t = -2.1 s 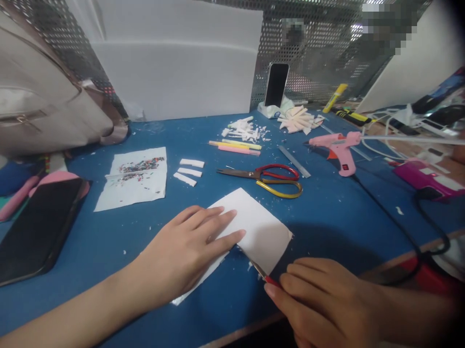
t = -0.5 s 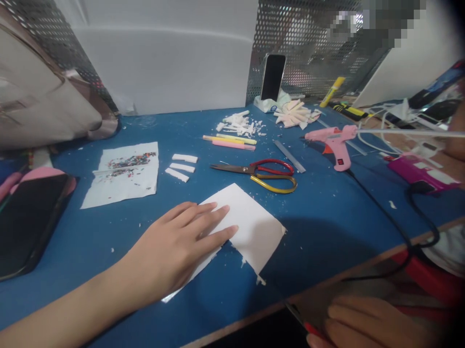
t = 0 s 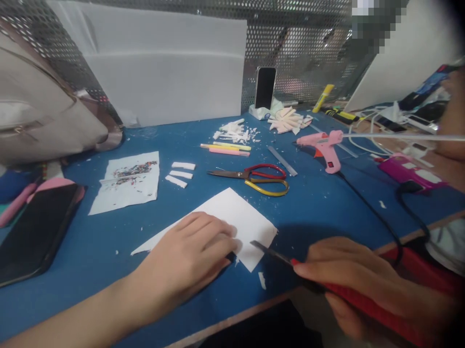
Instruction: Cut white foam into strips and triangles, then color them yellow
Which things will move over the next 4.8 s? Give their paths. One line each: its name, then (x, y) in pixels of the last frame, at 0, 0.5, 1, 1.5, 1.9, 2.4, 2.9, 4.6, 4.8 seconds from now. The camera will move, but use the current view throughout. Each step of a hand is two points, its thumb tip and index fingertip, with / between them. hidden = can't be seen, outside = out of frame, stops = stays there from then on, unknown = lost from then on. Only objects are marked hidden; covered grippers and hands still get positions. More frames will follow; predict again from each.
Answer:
notched white foam sheet: (225, 213) (211, 231) stops
red utility knife: (349, 295) (347, 258) (291, 206) (286, 214) (286, 220) (286, 222) (287, 222) (293, 221) (295, 218)
white foam strip: hidden hidden hidden hidden hidden (251, 265) (216, 201) hidden hidden
left hand: (225, 256)/(237, 249) (275, 286)/(265, 288) (235, 128)/(232, 128) (222, 186)/(221, 185) (239, 259)/(245, 252) (246, 271)/(249, 258) (222, 202)/(221, 211) (235, 115)/(232, 112) (225, 119)/(224, 118)
right hand: (329, 281)/(301, 274) (303, 232)/(285, 225) (271, 197)/(259, 197) (260, 206)/(259, 201) (260, 206)/(255, 206) (261, 206)/(254, 206) (260, 206)/(256, 205) (265, 211)/(257, 207) (267, 211)/(260, 206)

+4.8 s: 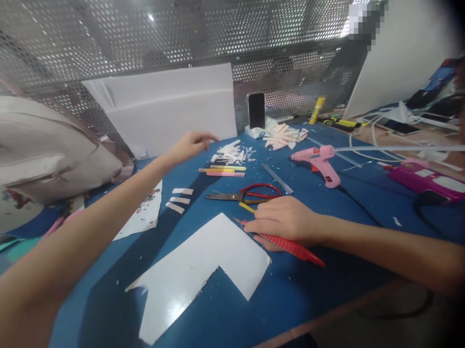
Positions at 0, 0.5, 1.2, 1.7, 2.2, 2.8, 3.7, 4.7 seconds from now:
notched white foam sheet: (203, 259) (203, 259) (203, 259) (203, 259) (203, 259) (208, 264) (221, 253) (194, 267)
red utility knife: (285, 245) (282, 240) (282, 238) (282, 238) (284, 230) (282, 234) (269, 207) (266, 207)
left hand: (216, 147)/(216, 145) (187, 184)/(196, 175) (177, 201)/(188, 176) (179, 211)/(188, 176) (156, 256)/(171, 224) (159, 326)/(151, 255) (158, 286)/(162, 229) (130, 308)/(131, 247)
right hand: (256, 237)/(249, 231) (255, 231)/(248, 229) (255, 231)/(247, 230) (255, 231)/(247, 230) (255, 224)/(250, 224) (258, 229)/(248, 223) (247, 220)/(236, 202) (244, 215)/(232, 199)

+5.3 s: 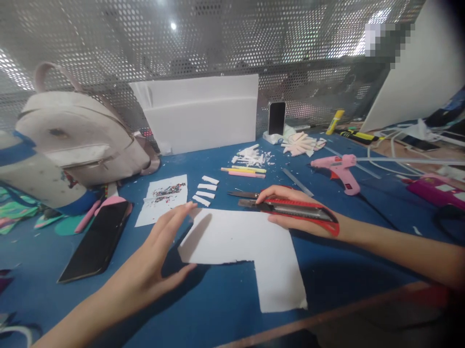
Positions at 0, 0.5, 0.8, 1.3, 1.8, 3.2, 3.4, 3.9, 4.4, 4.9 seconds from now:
notched white foam sheet: (247, 244) (245, 250) (234, 261) (198, 278) (228, 266) (243, 253) (245, 262) (252, 262) (228, 257) (227, 269)
red utility knife: (294, 210) (300, 222) (305, 236) (320, 202) (296, 215) (294, 191) (289, 194) (284, 182) (298, 177) (297, 226)
left hand: (188, 254)/(189, 208) (197, 229)/(200, 219) (196, 217)/(198, 222) (211, 222)/(213, 201) (227, 238)/(232, 209) (192, 259)/(203, 238) (185, 269)/(204, 252) (228, 302)/(244, 256) (194, 290)/(212, 239) (188, 281)/(208, 231)
right hand: (273, 219)/(260, 204) (273, 236)/(260, 212) (276, 248)/(261, 224) (276, 206)/(271, 207) (256, 213)/(258, 210) (269, 199)/(263, 192) (267, 203)/(261, 195) (261, 192)/(250, 182) (281, 188)/(263, 183) (285, 249)/(263, 240)

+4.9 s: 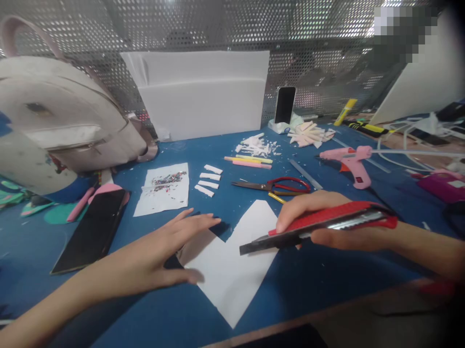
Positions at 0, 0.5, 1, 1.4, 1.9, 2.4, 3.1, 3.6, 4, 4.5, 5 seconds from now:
red utility knife: (323, 222) (294, 274) (291, 291) (290, 283) (286, 272) (283, 269) (277, 265) (282, 278) (284, 285) (292, 292) (314, 293)
left hand: (194, 275)/(214, 223) (237, 232)/(244, 236) (235, 233)/(242, 237) (235, 234)/(242, 237) (236, 233)/(243, 237) (235, 233)/(242, 237) (236, 235)/(241, 238) (236, 233)/(240, 238) (239, 237)/(240, 240) (234, 238)/(240, 239) (233, 238)/(240, 239)
right hand: (308, 247)/(281, 235) (293, 328)/(252, 302) outside/(246, 310) outside/(246, 303) (288, 341)/(243, 297) (273, 311)/(242, 296) (266, 304)/(238, 296) (265, 300)/(247, 304) (259, 304)/(246, 301) (271, 311)/(257, 307) (290, 311)/(277, 303)

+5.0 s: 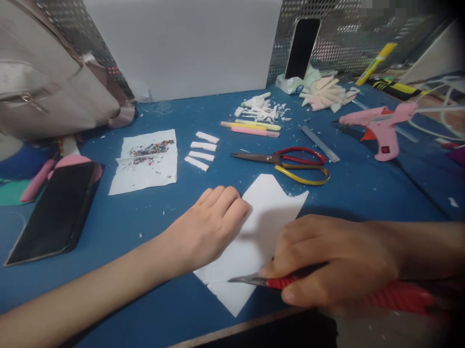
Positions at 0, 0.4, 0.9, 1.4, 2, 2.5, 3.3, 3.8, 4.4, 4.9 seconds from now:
notched white foam sheet: (246, 242) (246, 242) (246, 242) (246, 242) (246, 242) (246, 242) (237, 234) (240, 248) (295, 263) (260, 206)
red utility knife: (341, 292) (345, 287) (420, 326) (438, 284) (410, 254) (400, 249) (418, 249) (455, 228) (341, 205) (304, 204)
white foam triangle: hidden (239, 298) (239, 298) (246, 301) (138, 262) (139, 260) hidden hidden (131, 261) (131, 261)
left hand: (232, 218)/(240, 219) (231, 218)/(241, 220) (245, 259)/(246, 232) (236, 321)/(252, 305) (123, 257)/(139, 252) (132, 269)/(148, 248) (194, 265)/(216, 203) (189, 285)/(218, 219) (201, 247)/(261, 222) (232, 310)/(293, 274)
right hand: (307, 311)/(290, 301) (353, 325)/(331, 312) (369, 326)/(349, 325) (366, 294)/(355, 296) (349, 254)/(340, 258) (340, 247)/(331, 250) (351, 247)/(346, 250) (402, 214)/(356, 217) (335, 220)/(329, 226) (283, 235)/(292, 236)

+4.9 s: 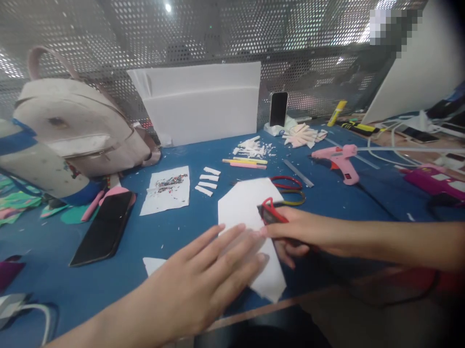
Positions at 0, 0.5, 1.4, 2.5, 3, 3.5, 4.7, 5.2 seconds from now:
notched white foam sheet: (246, 217) (230, 245) (225, 221) stops
red utility knife: (272, 215) (313, 199) (273, 201) (272, 210) (270, 222) hidden (264, 233) (264, 236)
left hand: (224, 276)/(260, 253) (207, 291)/(239, 274) unknown
right hand: (258, 234)/(268, 238) (299, 175)/(279, 203) (262, 205)/(254, 208) (262, 213)/(252, 210) (255, 214)/(249, 215) unknown

